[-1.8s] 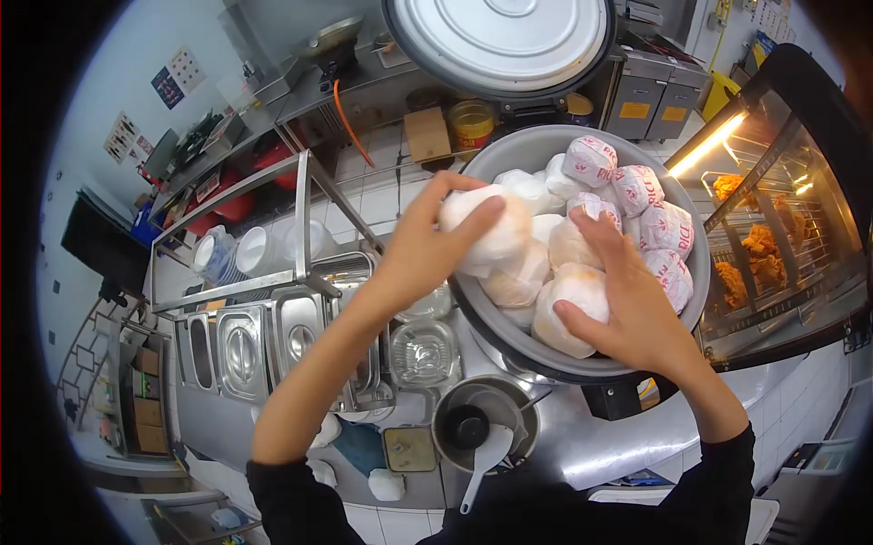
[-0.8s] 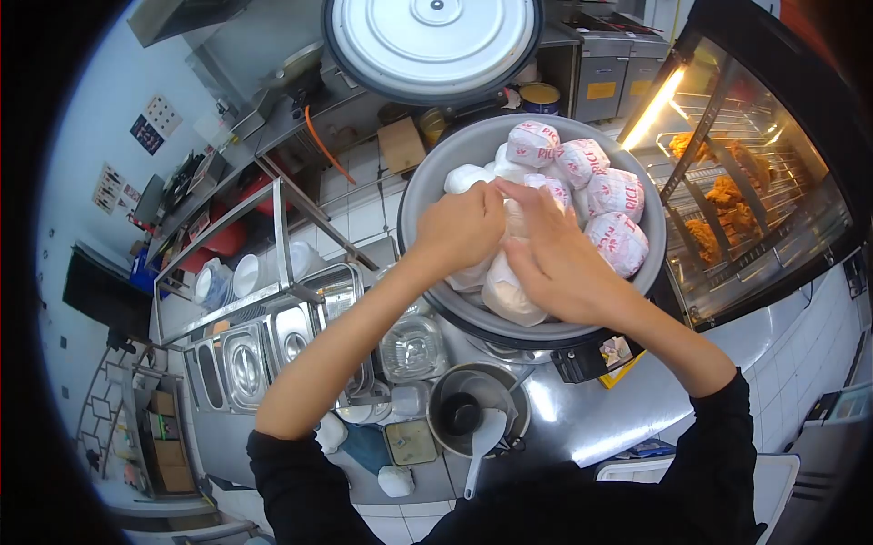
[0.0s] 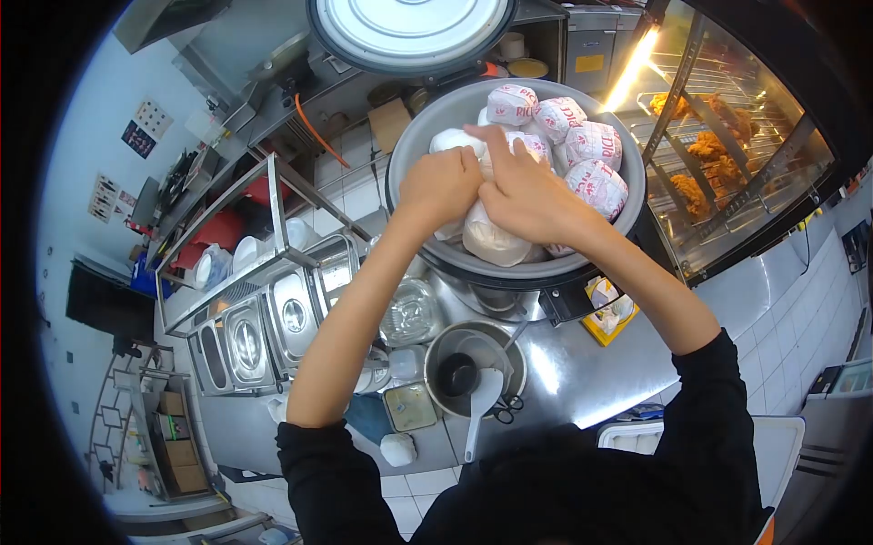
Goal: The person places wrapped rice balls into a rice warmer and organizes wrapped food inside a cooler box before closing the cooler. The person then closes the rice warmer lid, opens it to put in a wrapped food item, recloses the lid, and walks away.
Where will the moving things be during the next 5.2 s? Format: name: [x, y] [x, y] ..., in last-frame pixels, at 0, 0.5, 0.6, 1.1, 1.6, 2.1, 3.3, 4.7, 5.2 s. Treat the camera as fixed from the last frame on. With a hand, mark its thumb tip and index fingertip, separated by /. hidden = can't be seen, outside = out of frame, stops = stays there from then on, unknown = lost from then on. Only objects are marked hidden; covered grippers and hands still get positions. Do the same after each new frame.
white wrapped rice ball: [336, 453] [336, 453] [336, 453] [336, 453] [336, 453] [331, 456] [350, 468] [460, 112] [467, 123]
white wrapped rice ball: [398, 448] [398, 448] [398, 448] [398, 448] [398, 448] [389, 451] [359, 455] [451, 77] [471, 81]
left hand: [471, 158]/[463, 172] [474, 191]/[462, 183] [473, 188]/[461, 181] [474, 195]/[461, 186] [259, 349]/[303, 324] [321, 451]/[321, 450] [337, 464]/[347, 453] [441, 56]/[460, 82] [471, 67]/[466, 102]
right hand: [481, 184]/[472, 132] [471, 195]/[462, 148] [479, 192]/[462, 150] [479, 200]/[464, 158] [462, 192]/[478, 113] [386, 468]/[369, 448] [350, 468]/[362, 439] [480, 84]/[479, 46] [481, 103]/[453, 42]

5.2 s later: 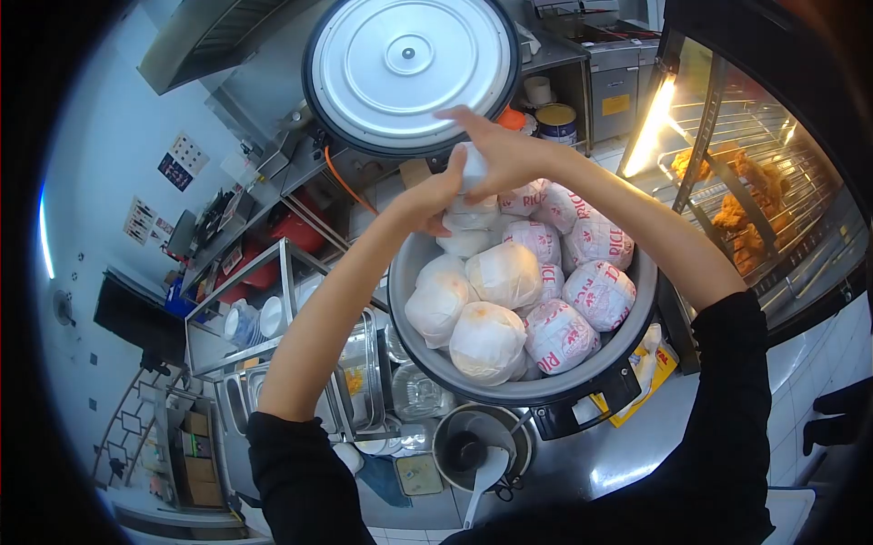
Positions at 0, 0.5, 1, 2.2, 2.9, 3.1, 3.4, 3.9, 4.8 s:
white wrapped rice ball: [471, 211] [465, 223] [458, 239] [481, 249] stops
white wrapped rice ball: [471, 168] [462, 201] [452, 190] [457, 192] [478, 200] [481, 199] [463, 191] stops
white wrapped rice ball: [344, 457] [344, 457] [344, 457] [344, 457] [344, 457] [344, 457] [344, 457] [344, 457] [300, 446]
left hand: [469, 153]/[470, 186] [451, 185]/[454, 184] [457, 186]/[447, 185] [484, 264]/[454, 256] [481, 211]/[474, 173] [486, 210]/[477, 172] [347, 262]/[364, 243] [294, 479]/[294, 475] [329, 480]/[323, 473]
right hand: [477, 198]/[444, 129] [475, 226]/[428, 170] [494, 249]/[439, 235] [524, 243]/[494, 223] [518, 175]/[501, 156] [493, 173]/[475, 149] [466, 188]/[451, 169] outside/[327, 528] [295, 481]/[254, 425]

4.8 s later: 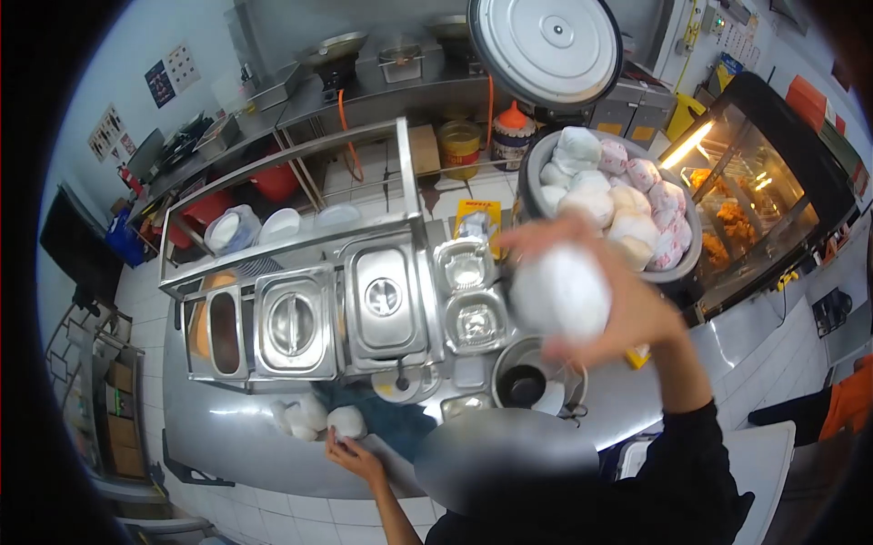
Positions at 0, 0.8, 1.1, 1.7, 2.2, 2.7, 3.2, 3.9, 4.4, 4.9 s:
white wrapped rice ball: [561, 292] [550, 168] [555, 170] [557, 179] [557, 191] hidden hidden hidden hidden hidden
white wrapped rice ball: [346, 424] [347, 422] [347, 422] [349, 429] [333, 469] [561, 160] [565, 176] [566, 176] [566, 176] [577, 175]
white wrapped rice ball: [301, 424] [301, 424] [301, 424] [301, 424] [301, 424] hidden hidden [300, 421] [318, 423] [614, 145]
left hand: [344, 439]/[332, 431] [353, 426]/[333, 425] [352, 425]/[333, 423] [350, 417]/[329, 434] [317, 481]/[317, 480] [578, 134]/[551, 143] [574, 146]/[552, 139] [329, 427]/[291, 413] [333, 417]/[313, 422] [616, 160]/[584, 139]
right hand: [550, 349]/[527, 252] [544, 182]/[523, 129] [563, 187]/[521, 132] [549, 192]/[525, 131] [546, 190]/[518, 146] [628, 112]/[616, 75] [582, 175]/[566, 138] [568, 157]/[554, 129] [641, 121]/[631, 79] [652, 164]/[625, 102]

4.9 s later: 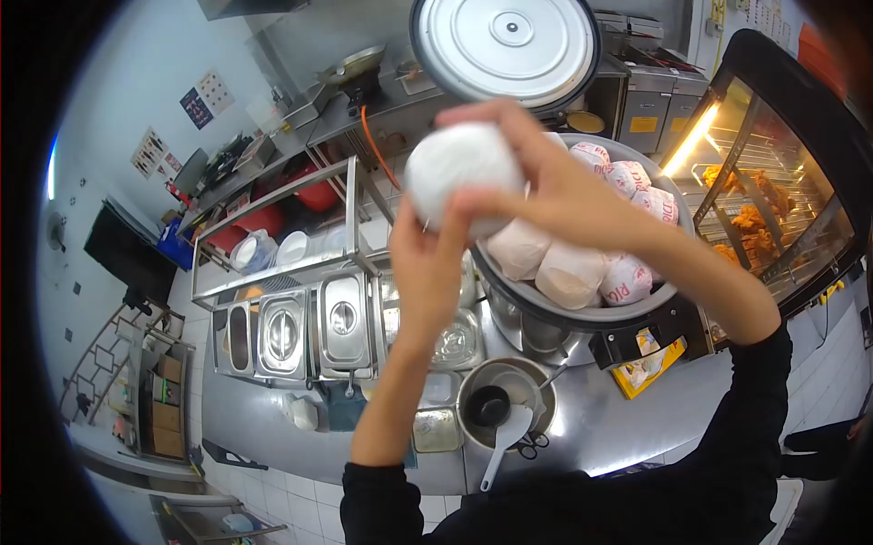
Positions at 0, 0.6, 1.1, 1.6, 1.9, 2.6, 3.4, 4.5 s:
white wrapped rice ball: [464, 177] [519, 144] [525, 158] [528, 163] [525, 173] [529, 181] [518, 171] [518, 171]
left hand: [457, 198]/[446, 173] [528, 215]/[523, 184] [524, 142]/[513, 140] [548, 151]/[519, 152] [534, 156]/[527, 145] [535, 153]/[529, 140] [557, 233]/[559, 200] [543, 152]/[523, 130]
right hand: [461, 205]/[450, 125] [513, 152]/[497, 128] [523, 141]/[519, 129] [565, 175]/[524, 132] [572, 169]/[528, 123] [539, 153]/[522, 136] [626, 216]/[602, 173] [567, 134]/[545, 114]

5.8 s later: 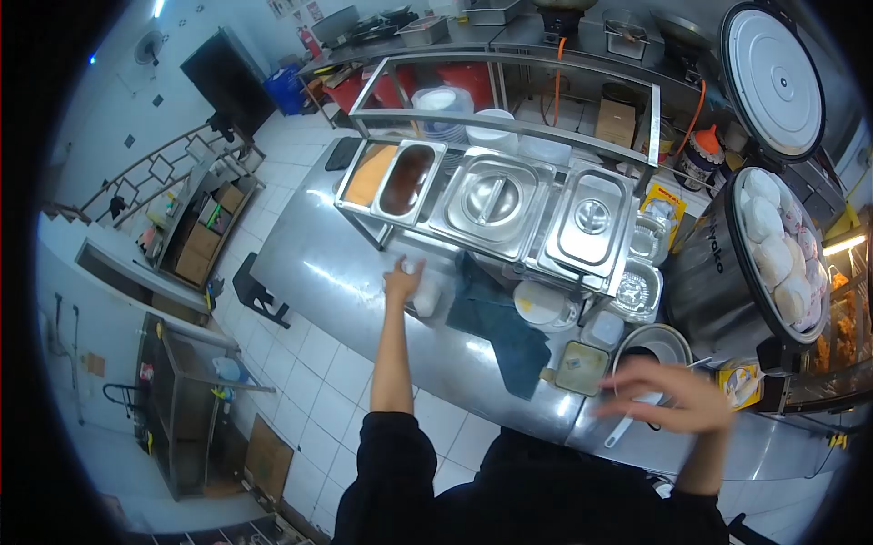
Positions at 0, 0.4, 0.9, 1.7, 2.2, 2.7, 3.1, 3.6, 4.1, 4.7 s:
white wrapped rice ball: [408, 270] [404, 313] [502, 339] [792, 221] [801, 196] [805, 177] [814, 198] [798, 201] [790, 222] [791, 226]
white wrapped rice ball: [427, 296] [422, 327] [700, 408] [800, 224] [806, 223] [786, 233] [793, 238] [797, 242] [800, 245] [802, 252]
left hand: [425, 268]/[402, 258] [418, 304]/[403, 299] [482, 329]/[508, 302] [806, 231]/[800, 216] [817, 200]/[807, 183] [825, 174]/[805, 164] [830, 188]/[812, 189] [812, 192]/[805, 184] [800, 217]/[799, 206] [792, 240]/[798, 220]
right hand: [626, 414]/[610, 389] [413, 340]/[423, 304] [733, 433]/[733, 379] [811, 264]/[817, 204] [819, 234]/[825, 196] [804, 261]/[797, 209] [805, 264]/[803, 220] [813, 257]/[806, 233] [805, 255]/[810, 222] [807, 255]/[811, 216]

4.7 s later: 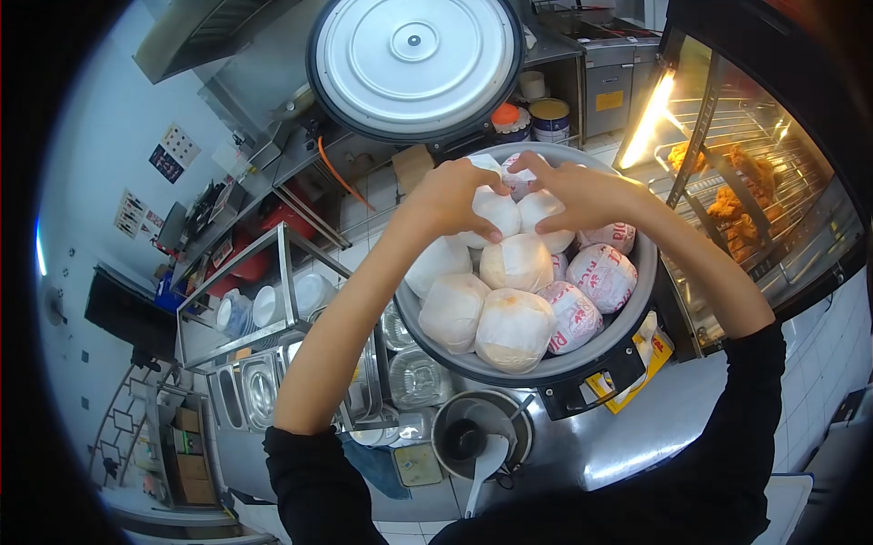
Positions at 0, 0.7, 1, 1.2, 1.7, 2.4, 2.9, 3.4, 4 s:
round metal rice warmer lid: [415, 48] [415, 48] [415, 47] [414, 45] [452, 74] [508, 227] stops
left hand: [492, 242]/[500, 197] [458, 143]/[458, 120] [309, 101]/[345, 92] [306, 101]/[343, 87] [308, 178]/[330, 159] [345, 314]/[308, 267] [412, 541]/outside outside/[539, 544] outside
right hand: [542, 227]/[515, 172] [567, 121]/[566, 100] [684, 146]/[681, 118] [773, 244]/[779, 198] [591, 92]/outside [630, 429]/[664, 449] outside unknown

